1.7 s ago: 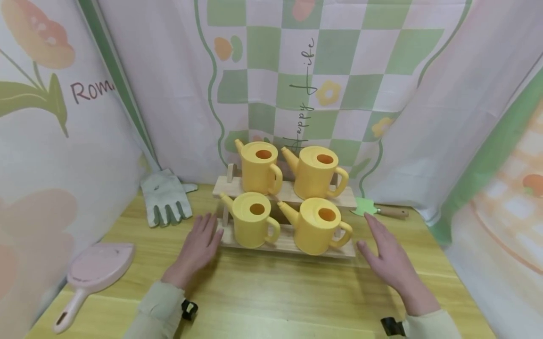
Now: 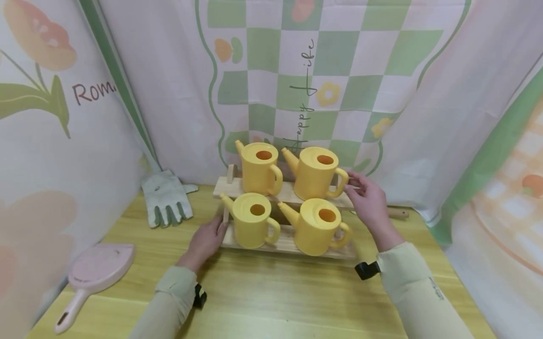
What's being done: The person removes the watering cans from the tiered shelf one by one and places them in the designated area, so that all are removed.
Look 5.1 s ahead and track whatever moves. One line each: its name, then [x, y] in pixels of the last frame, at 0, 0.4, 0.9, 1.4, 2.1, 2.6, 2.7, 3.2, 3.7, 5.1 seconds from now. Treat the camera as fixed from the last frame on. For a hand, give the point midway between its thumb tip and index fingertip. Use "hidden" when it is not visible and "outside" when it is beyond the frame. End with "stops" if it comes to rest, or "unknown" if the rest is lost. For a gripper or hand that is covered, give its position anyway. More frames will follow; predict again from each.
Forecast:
yellow watering can: [316, 173] [316, 173] [317, 173] [329, 171] [351, 172] [368, 178] [372, 180] [386, 187] [400, 194] [381, 212]
right hand: [356, 178] [355, 178] [356, 179] [367, 178] [393, 183] [414, 191] [417, 193] [431, 201] [442, 211] [420, 227]

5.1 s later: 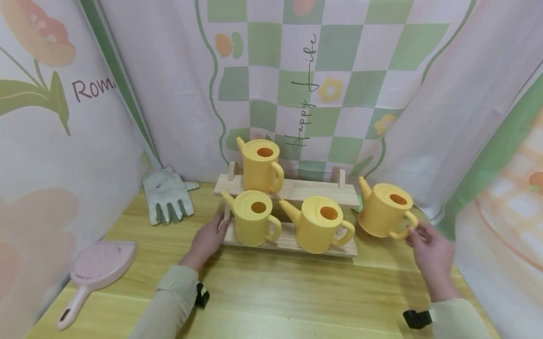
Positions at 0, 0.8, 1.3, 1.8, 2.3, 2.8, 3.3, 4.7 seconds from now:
yellow watering can: [384, 210] [372, 212] [367, 210] [366, 211] stops
right hand: [423, 225] [405, 224] [398, 224] [400, 227] [405, 213] [385, 193] [355, 183] [292, 176]

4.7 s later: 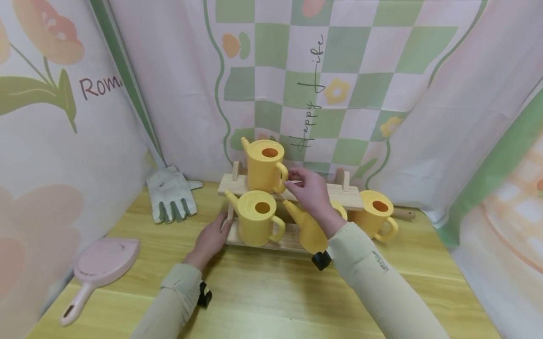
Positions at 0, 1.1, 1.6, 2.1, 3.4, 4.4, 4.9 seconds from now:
yellow watering can: [266, 166] [275, 164] [292, 162] [316, 161] [389, 175] [431, 195] [427, 204]
right hand: [297, 177] [304, 175] [326, 172] [353, 172] [428, 191] [466, 216] [461, 225]

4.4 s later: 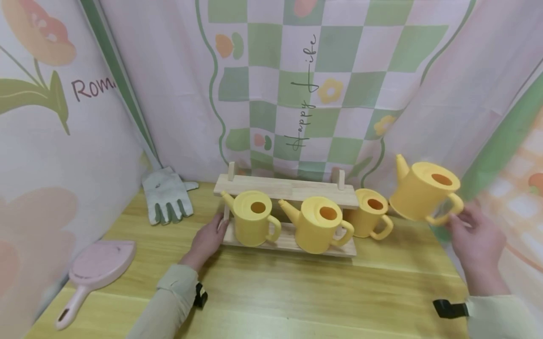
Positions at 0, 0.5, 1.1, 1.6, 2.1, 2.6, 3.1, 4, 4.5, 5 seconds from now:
yellow watering can: [424, 192] [421, 201] [416, 215] stops
right hand: [459, 212] [454, 221] [452, 231] [448, 234] [447, 236] [453, 233] [432, 222] [379, 226] [367, 229] [361, 232]

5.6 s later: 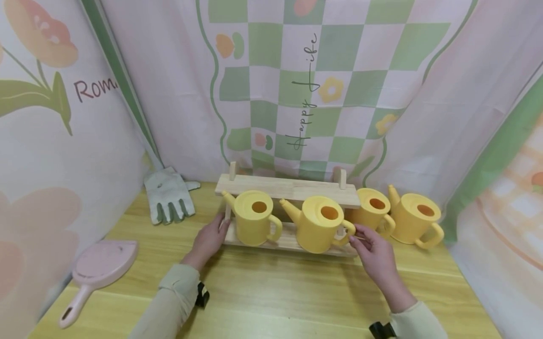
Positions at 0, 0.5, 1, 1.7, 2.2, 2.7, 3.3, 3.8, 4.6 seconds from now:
yellow watering can: [319, 224] [322, 225] [332, 226] [358, 230] [381, 235] [405, 242] [425, 252] [432, 257] [432, 262]
right hand: [361, 232] [363, 234] [378, 237] [406, 246] [429, 255] [452, 264] [474, 277] [487, 286] [479, 287]

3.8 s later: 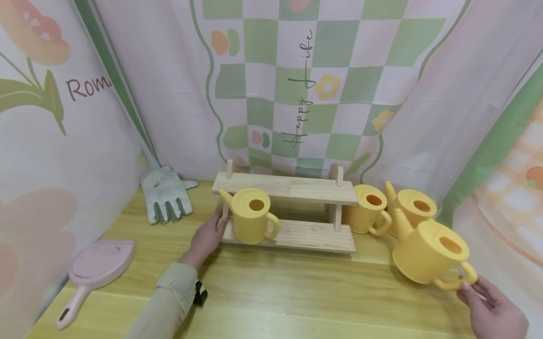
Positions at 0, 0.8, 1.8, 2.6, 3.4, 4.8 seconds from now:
right hand: [482, 280] [474, 281] [477, 266] [406, 243] [342, 229] [288, 224]

